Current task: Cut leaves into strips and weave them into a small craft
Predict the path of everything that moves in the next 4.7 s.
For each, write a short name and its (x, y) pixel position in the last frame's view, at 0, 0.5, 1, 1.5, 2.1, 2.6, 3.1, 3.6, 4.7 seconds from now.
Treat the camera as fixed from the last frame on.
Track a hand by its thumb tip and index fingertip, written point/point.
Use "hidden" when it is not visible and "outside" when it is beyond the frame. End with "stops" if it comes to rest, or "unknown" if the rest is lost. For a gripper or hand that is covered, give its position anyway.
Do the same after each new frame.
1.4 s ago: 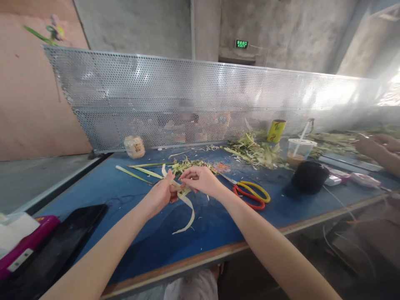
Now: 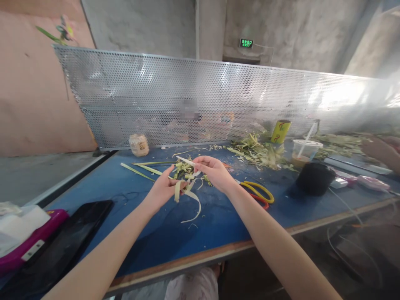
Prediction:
pale green partly woven leaf strip: (185, 184) (185, 186) (183, 186) (174, 173) (172, 171) (175, 173) (175, 176) (174, 176) (188, 183)
left hand: (189, 184)/(173, 166) (187, 183)/(173, 167) (186, 186)/(174, 165) (178, 172)/(179, 172) (172, 170)/(172, 169) (172, 168)/(168, 162) (173, 168)/(169, 163) (174, 167)/(172, 162) (192, 185)/(188, 167)
right hand: (195, 166)/(194, 165) (195, 179)/(196, 180) (191, 187)/(191, 187) (182, 184)/(185, 177) (185, 184)/(189, 194) (182, 186)/(191, 188) (178, 186)/(182, 185) (182, 189)/(183, 196) (192, 164)/(198, 171)

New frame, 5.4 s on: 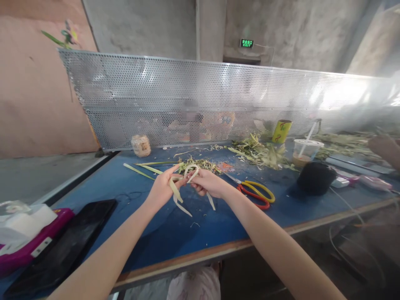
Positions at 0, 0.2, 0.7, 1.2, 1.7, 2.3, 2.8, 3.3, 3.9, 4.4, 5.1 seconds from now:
left hand: (188, 181)/(180, 163) (185, 176)/(175, 161) (184, 174)/(177, 160) (185, 175)/(181, 161) (183, 173)/(170, 155) (181, 172)/(171, 163) (188, 179)/(177, 167) (181, 178)/(173, 153) (189, 178)/(172, 156) (190, 180)/(177, 158) (189, 180)/(173, 158)
right hand: (188, 181)/(189, 179) (191, 179)/(191, 179) (187, 175)/(180, 166) (188, 178)/(177, 175) (183, 177)/(181, 183) (187, 172)/(184, 177) (192, 166)/(193, 170) (199, 158)/(188, 171) (194, 162)/(178, 178) (193, 164)/(184, 170) (189, 170)/(186, 180)

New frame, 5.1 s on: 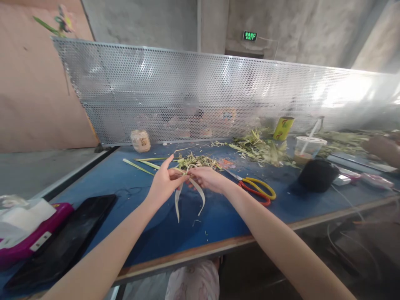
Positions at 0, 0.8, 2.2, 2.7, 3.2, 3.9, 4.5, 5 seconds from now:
pale green partly woven leaf strip: (189, 177) (188, 176) (191, 173) (189, 173) (181, 175) (185, 169) (189, 169) (183, 169)
left hand: (190, 176)/(174, 154) (187, 170)/(165, 152) (192, 178)/(175, 162) (189, 172)/(166, 151) (184, 170)/(167, 158) (186, 171)/(169, 151) (188, 174)/(175, 153) (181, 171)/(164, 153)
right hand: (190, 167)/(187, 176) (187, 170)/(190, 179) (189, 168)/(193, 170) (188, 167)/(193, 165) (188, 181)/(181, 180) (188, 167)/(193, 172) (190, 167)/(195, 172) (186, 176)/(185, 184)

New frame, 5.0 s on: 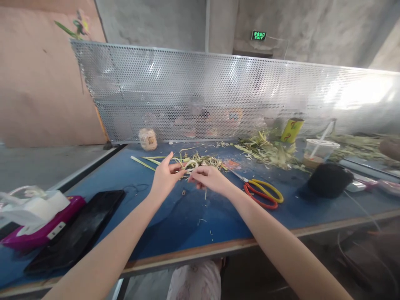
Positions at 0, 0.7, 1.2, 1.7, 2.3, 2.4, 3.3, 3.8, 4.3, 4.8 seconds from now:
pale green partly woven leaf strip: (189, 167) (197, 169) (196, 174) (198, 172) (193, 176) (195, 176) (198, 174) (198, 176) (201, 175) (195, 176)
left hand: (187, 170)/(171, 151) (196, 175)/(183, 153) (192, 169)/(178, 152) (195, 172)/(178, 152) (196, 176)/(180, 155) (196, 174)/(179, 154) (198, 173)/(175, 152) (200, 177)/(178, 151) (199, 175)/(177, 157) (197, 174)/(174, 157)
right hand: (192, 175)/(191, 182) (199, 165)/(197, 170) (203, 166)/(195, 171) (197, 172)/(191, 174) (196, 176)/(185, 177) (198, 171)/(187, 169) (200, 161)/(193, 157) (197, 165)/(201, 168) (200, 164)/(200, 164) (204, 171)/(195, 165)

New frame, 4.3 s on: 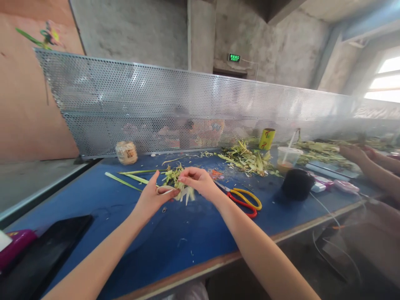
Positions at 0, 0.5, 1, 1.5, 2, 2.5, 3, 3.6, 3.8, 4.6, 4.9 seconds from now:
pale green partly woven leaf strip: (182, 190) (175, 192) (169, 189) (174, 185) (174, 185) (174, 186) (173, 188) (173, 188) (173, 187) (169, 181) (162, 182)
right hand: (179, 179)/(180, 180) (184, 186)/(174, 181) (170, 201)/(170, 197) (174, 188)/(178, 188) (176, 182)/(180, 183) (176, 187)/(179, 189) (175, 187)/(179, 190) (176, 187)/(180, 190) (176, 184)/(179, 189) (170, 196)/(177, 198) (172, 203)/(175, 209)

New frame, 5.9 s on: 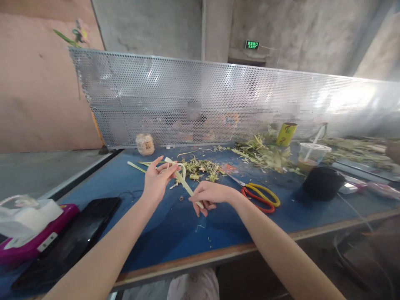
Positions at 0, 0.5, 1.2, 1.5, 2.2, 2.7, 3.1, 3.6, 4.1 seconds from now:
pale green partly woven leaf strip: (180, 178) (191, 177) (193, 173) (190, 176) (193, 172) (191, 172) (188, 174) stops
left hand: (179, 166)/(166, 156) (194, 178)/(183, 155) (199, 184)/(190, 161) (194, 177)/(181, 157) (191, 175)/(172, 151) (185, 170)/(175, 154) (194, 177)/(181, 155) stops
right hand: (189, 200)/(198, 214) (207, 171)/(201, 171) (194, 169)/(196, 170) (193, 173)/(192, 176) (191, 177)/(189, 178) (195, 169)/(194, 176) (193, 176)/(193, 175) (197, 173)/(195, 167) (200, 172)/(196, 166)

